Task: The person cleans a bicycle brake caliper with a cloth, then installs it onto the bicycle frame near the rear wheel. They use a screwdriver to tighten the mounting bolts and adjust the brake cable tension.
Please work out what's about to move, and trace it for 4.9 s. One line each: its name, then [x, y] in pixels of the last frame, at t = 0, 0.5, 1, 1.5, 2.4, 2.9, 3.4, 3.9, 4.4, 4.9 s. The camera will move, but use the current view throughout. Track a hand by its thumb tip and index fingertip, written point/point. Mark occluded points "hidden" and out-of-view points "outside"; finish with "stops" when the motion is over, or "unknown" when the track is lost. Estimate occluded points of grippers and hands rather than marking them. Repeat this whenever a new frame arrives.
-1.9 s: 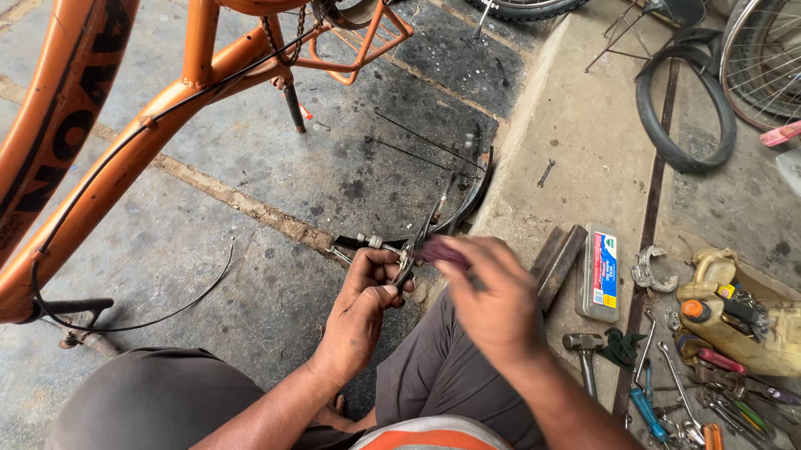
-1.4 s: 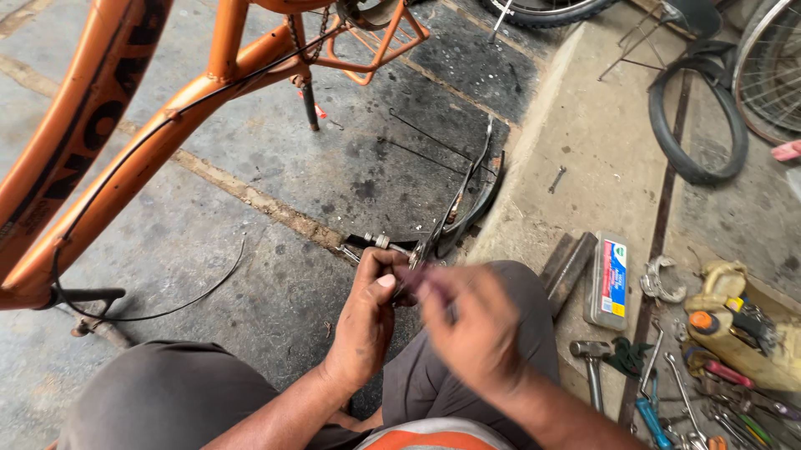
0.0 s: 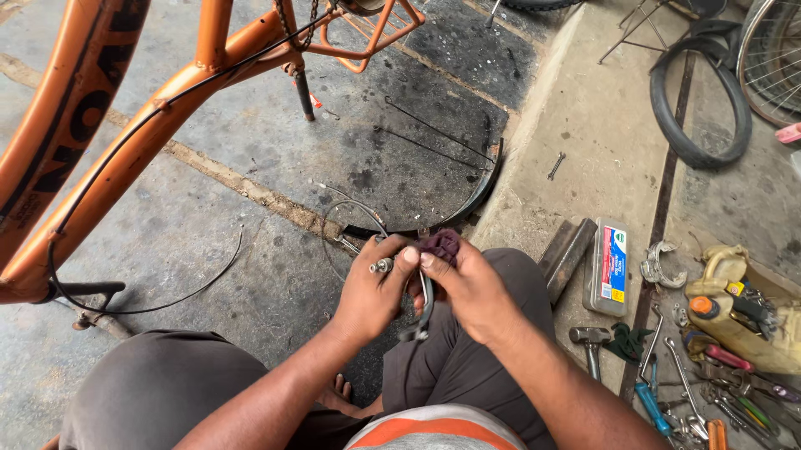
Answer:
bicycle brake caliper with cable: [413, 269] [388, 259] [397, 247] [397, 246] [406, 255] [414, 261] [409, 258] [414, 251] [433, 238] [428, 291]
small maroon cloth: [439, 246] [410, 298] [418, 251] [421, 289] [448, 276] [426, 317] [427, 306] [429, 298] [446, 280] [491, 245]
left hand: [418, 253]/[411, 248] [405, 243]/[376, 247] [396, 248]/[384, 238] [398, 247]/[379, 243] [404, 259]/[389, 244] [425, 270]/[408, 252] [414, 257]/[396, 242] [417, 257]/[398, 230] [427, 294]/[426, 261] [400, 307]/[417, 302]
right hand: [428, 252]/[420, 251] [420, 309]/[414, 279] [428, 269]/[425, 252] [428, 315]/[416, 293] [461, 305]/[470, 306] [438, 326]/[430, 320] [442, 316]/[414, 301] [429, 287]/[421, 298] [461, 269]/[447, 277] [493, 262]/[501, 236]

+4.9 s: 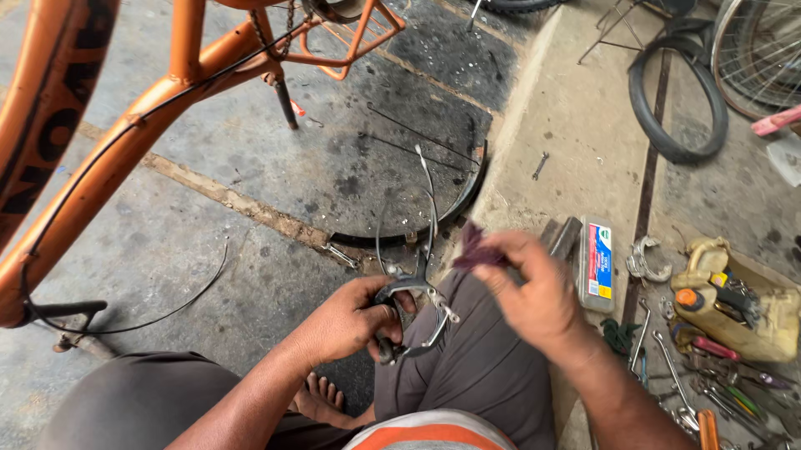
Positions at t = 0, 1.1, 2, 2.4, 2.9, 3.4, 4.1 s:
bicycle brake caliper with cable: [416, 300] [410, 310] [406, 314] [405, 311] [406, 268] [405, 263] [408, 271]
small maroon cloth: [476, 251] [421, 284] [405, 281] [403, 278] [406, 290] [415, 294] [425, 273]
left hand: [388, 318]/[406, 312] [389, 321]/[400, 325] [404, 316]/[405, 306] [401, 322]/[406, 303] [412, 322]/[409, 282] [414, 319]/[411, 282] [417, 319]/[417, 269]
right hand: [479, 268]/[485, 241] [432, 314]/[425, 298] [413, 308]/[414, 295] [411, 304]/[410, 288] [402, 301]/[402, 278] [405, 296]/[405, 288] [441, 307]/[434, 291]

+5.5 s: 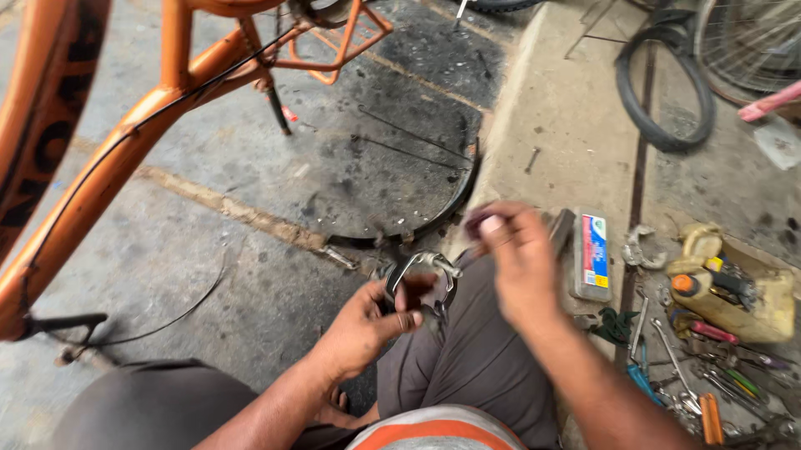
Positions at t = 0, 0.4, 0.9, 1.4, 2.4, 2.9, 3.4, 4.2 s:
bicycle brake caliper with cable: [418, 273] [419, 295] [411, 290] [405, 290] [420, 317] [415, 321] [412, 335] [403, 311]
small maroon cloth: [481, 224] [434, 252] [461, 224] [467, 240] [430, 274] [427, 286] [421, 276] [413, 261]
left hand: [416, 321]/[399, 313] [439, 365]/[444, 315] [428, 336]/[440, 299] [411, 328]/[426, 300] [406, 360]/[442, 339] [408, 358]/[443, 335] [412, 354]/[418, 362] [407, 328]/[404, 318]
right hand: [485, 216]/[483, 207] [456, 252]/[448, 244] [474, 229]/[470, 211] [475, 255]/[481, 235] [438, 295]/[433, 280] [426, 302]/[423, 290] [414, 312]/[416, 299] [409, 311]/[401, 288]

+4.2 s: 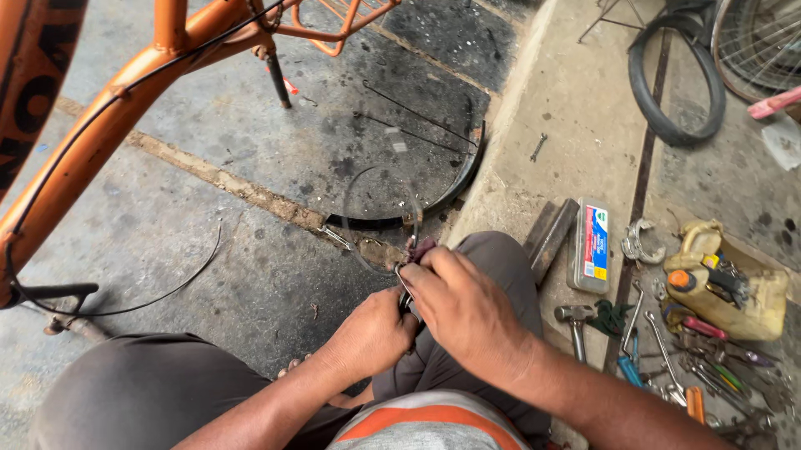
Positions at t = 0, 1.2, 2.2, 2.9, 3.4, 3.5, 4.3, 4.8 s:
bicycle brake caliper with cable: [408, 300] [409, 303] [405, 268] [389, 257] [395, 253] [391, 247] [390, 253] [343, 258]
small maroon cloth: [423, 250] [421, 253] [438, 247] [429, 251] [443, 246] [445, 242] [442, 271] [653, 301]
left hand: [412, 318]/[409, 308] [415, 331]/[424, 340] [407, 309]/[420, 309] [394, 306]/[411, 263] [392, 304]/[415, 260] [391, 301]/[412, 257] [388, 294]/[407, 277] [357, 284]/[359, 285]
right hand: [417, 302]/[410, 277] [423, 292]/[417, 268] [437, 288]/[437, 265] [440, 272]/[439, 256] [451, 254]/[449, 242] [446, 260]/[443, 247] [468, 281]/[461, 276] [666, 300]/[667, 286]

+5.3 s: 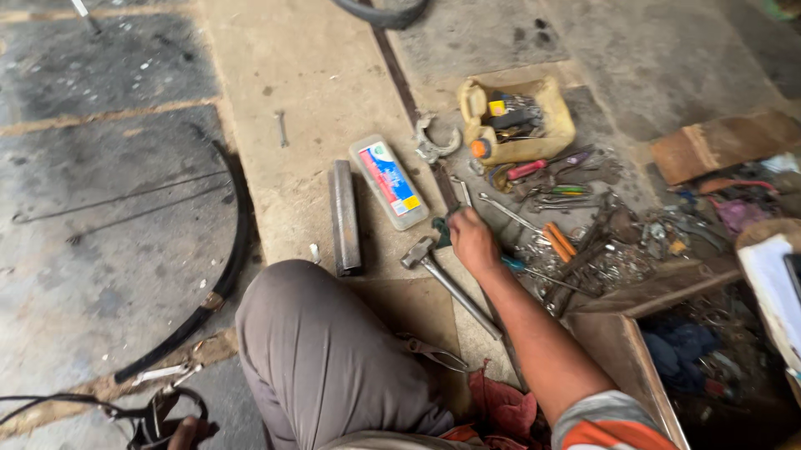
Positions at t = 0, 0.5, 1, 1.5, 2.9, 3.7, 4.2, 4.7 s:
bicycle brake caliper with cable: [163, 415] [124, 445] outside outside outside outside outside outside
small maroon cloth: [446, 224] [439, 248] stops
left hand: [193, 412]/[197, 414] [154, 440]/[106, 416] outside outside outside outside outside outside
right hand: [454, 230]/[455, 223] [276, 319]/[266, 306] outside outside outside outside/[110, 430] outside outside

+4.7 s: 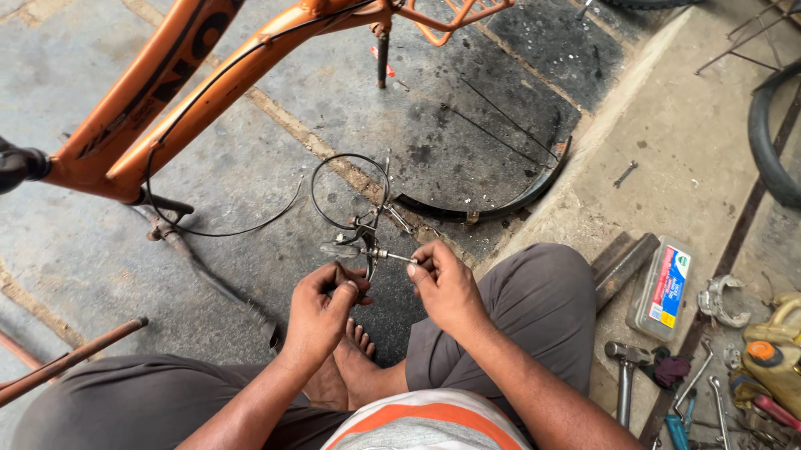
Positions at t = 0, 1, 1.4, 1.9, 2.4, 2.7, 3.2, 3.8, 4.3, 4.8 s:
bicycle brake caliper with cable: [365, 250] [360, 254] [368, 254] [315, 264] [251, 295] [111, 352] outside outside [5, 193] outside
left hand: [349, 283]/[353, 294] [351, 282]/[350, 299] [363, 287]/[359, 298] [328, 280]/[288, 253] [246, 304]/[287, 300] [148, 349]/[130, 326] [41, 216]/outside [54, 201]/[9, 196] [73, 200]/outside [124, 236]/outside
right hand: [413, 265]/[418, 264] [422, 264]/[424, 258] [391, 268]/[389, 254] [339, 255]/[330, 251] [276, 315]/[249, 323] [176, 355]/[158, 347] [211, 260]/[202, 245] [266, 263]/[267, 255] [110, 228]/[78, 154] [14, 235]/outside

